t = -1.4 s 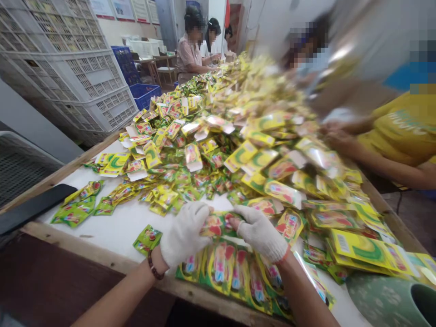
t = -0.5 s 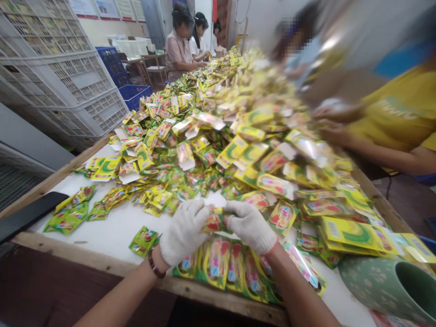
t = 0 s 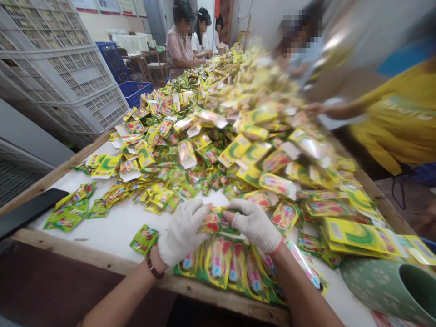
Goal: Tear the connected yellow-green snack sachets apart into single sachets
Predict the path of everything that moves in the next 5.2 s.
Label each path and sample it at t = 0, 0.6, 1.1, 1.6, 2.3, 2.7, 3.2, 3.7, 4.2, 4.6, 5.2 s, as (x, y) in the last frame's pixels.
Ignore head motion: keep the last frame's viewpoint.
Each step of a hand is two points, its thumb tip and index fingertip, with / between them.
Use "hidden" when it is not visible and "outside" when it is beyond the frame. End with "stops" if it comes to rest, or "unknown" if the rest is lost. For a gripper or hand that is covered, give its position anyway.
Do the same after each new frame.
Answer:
yellow-green snack carton: (212, 221) (213, 221) (210, 219) (211, 218) (197, 207) (208, 214) (216, 216) (215, 219) (218, 225) (239, 254) (272, 264)
bunch of filled snack cartons: (233, 264) (233, 264) (233, 264) (233, 264) (233, 264) (233, 264) (233, 264) (233, 264) (233, 264) (225, 261) (267, 268)
left hand: (204, 227)/(211, 207) (206, 225)/(213, 206) (205, 225)/(208, 204) (208, 223)/(211, 206) (195, 209)/(190, 205) (206, 206)/(194, 197) (215, 207)/(212, 199) (214, 207)/(213, 212) (209, 220)/(216, 220) (191, 236)/(185, 223) (242, 292)/(255, 265)
right hand: (224, 214)/(222, 216) (225, 213)/(226, 213) (220, 212)/(222, 218) (214, 226)/(206, 222) (215, 211)/(217, 205) (217, 214)/(220, 206) (224, 210)/(221, 205) (223, 208)/(220, 212) (232, 229)/(215, 213) (256, 237)/(252, 222) (312, 274)/(316, 268)

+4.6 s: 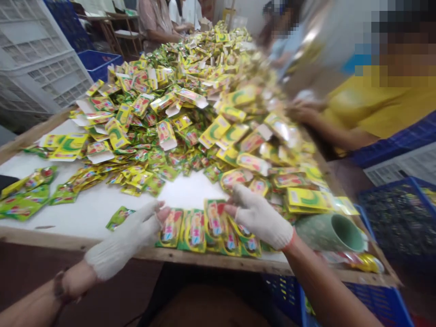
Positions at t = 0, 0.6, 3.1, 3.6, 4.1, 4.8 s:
yellow-green snack carton: (215, 221) (243, 227) (223, 217) (366, 316) hidden hidden
bunch of filled snack cartons: (204, 232) (243, 235) (208, 227) (310, 298) hidden hidden
left hand: (170, 210)/(165, 201) (218, 250)/(229, 228) (212, 208)/(214, 209) unknown
right hand: (230, 204)/(228, 193) (274, 230)/(278, 226) (235, 215)/(220, 206) outside/(335, 271) outside (197, 219)/(195, 212)

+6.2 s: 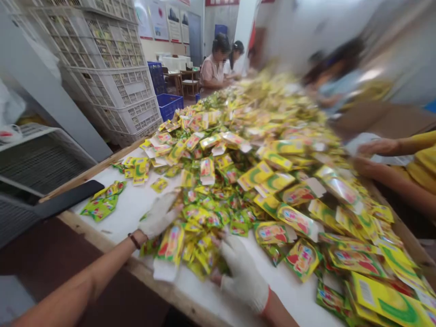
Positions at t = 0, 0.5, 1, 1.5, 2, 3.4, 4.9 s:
heap of yellow-green sachets: (199, 238) (190, 224) stops
yellow-green snack carton: hidden (205, 191) (205, 191) (205, 191) (205, 191) (219, 255) (226, 255)
yellow-green snack carton: (170, 248) (176, 299) (160, 197) stops
green snack sachet: hidden (244, 260) (241, 260) (239, 255) (234, 254) (238, 255) hidden
yellow snack sachet: hidden hidden (202, 241) (208, 230) (226, 256) hidden hidden
left hand: (178, 204)/(179, 195) (189, 291)/(192, 257) (199, 236)/(198, 232) (206, 229)/(203, 226) (229, 249)/(227, 250) (214, 256)/(219, 241) (223, 258)/(226, 243)
right hand: (216, 269)/(211, 241) (249, 241)/(246, 239) (246, 267)/(244, 245) (244, 262)/(242, 258) (238, 253)/(233, 253) (239, 253)/(238, 257) (233, 267)/(227, 251)

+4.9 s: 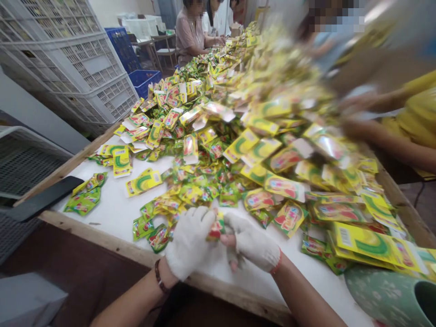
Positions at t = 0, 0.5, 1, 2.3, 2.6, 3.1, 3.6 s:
yellow-green snack carton: (213, 227) (214, 231) (214, 250) (234, 263) stops
green snack sachet: hidden hidden (227, 199) (227, 199) (224, 204) (225, 215) (219, 230)
yellow snack sachet: hidden hidden hidden hidden (200, 213) (197, 212) (210, 227)
left hand: (212, 230)/(214, 216) (212, 226)/(208, 213) (212, 233)/(212, 226) (195, 218)/(192, 216) (199, 219)/(197, 214) (199, 215)/(201, 208) (213, 217)/(213, 213)
right hand: (218, 237)/(213, 223) (222, 220)/(224, 214) (220, 232)/(212, 233) (239, 217)/(238, 217) (231, 207)/(226, 195) (229, 213)/(231, 206) (224, 223)/(218, 214)

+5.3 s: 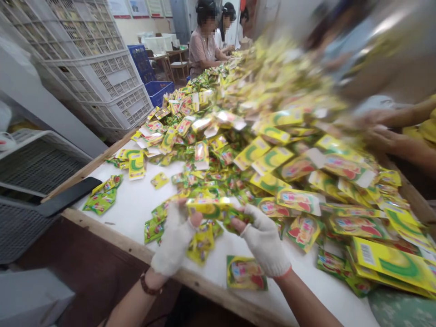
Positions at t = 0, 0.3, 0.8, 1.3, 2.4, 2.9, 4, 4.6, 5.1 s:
yellow-green snack carton: (210, 208) (201, 225) (207, 230) (215, 231) (221, 242) (222, 232) (224, 232) (212, 255) (209, 255)
green snack sachet: (234, 223) (232, 237) (236, 226) (235, 222) (238, 244) (237, 224) hidden hidden hidden
left hand: (202, 213)/(192, 198) (203, 233)/(206, 206) (200, 237)/(205, 219) (209, 240)/(211, 217) (212, 246)/(223, 229) (210, 238)/(218, 217) (226, 225)/(222, 223) (212, 241)/(208, 238) (211, 234)/(211, 239)
right hand: (231, 219)/(231, 212) (235, 242)/(232, 237) (235, 221)/(236, 217) (231, 217)/(231, 211) (239, 242)/(250, 243) (237, 230)/(243, 229) (236, 219)/(238, 214) (221, 240)/(216, 241) (219, 239)/(219, 250)

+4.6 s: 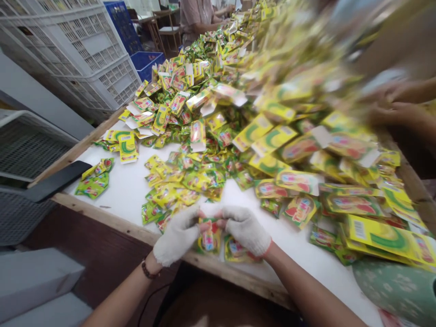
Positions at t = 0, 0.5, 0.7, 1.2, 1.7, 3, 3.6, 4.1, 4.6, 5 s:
yellow-green snack carton: (209, 235) (206, 235) (206, 235) (211, 239) (250, 252) (305, 263) stops
yellow-green snack carton: (127, 147) (127, 147) (127, 147) (127, 147) (127, 147) (127, 147) (127, 147) (127, 144) (193, 196) (193, 207)
yellow-green snack sachets: hidden hidden hidden hidden hidden (203, 213) (208, 216) (210, 207) (217, 208) (220, 205)
left hand: (209, 222)/(205, 220) (208, 216)/(208, 220) (209, 216)/(208, 218) (207, 226)/(215, 218) (234, 258)/(248, 244) (194, 210)/(190, 209) (182, 185)/(180, 186) (137, 153)/(120, 140) (198, 217)/(189, 180) (186, 213)/(186, 198)
right hand: (218, 221)/(213, 221) (216, 220)/(216, 230) (216, 219)/(213, 223) (222, 228)/(213, 229) (264, 262)/(244, 227) (215, 215)/(214, 212) (208, 210)/(205, 205) (212, 202)/(210, 200) (220, 201)/(214, 201) (222, 198)/(223, 195)

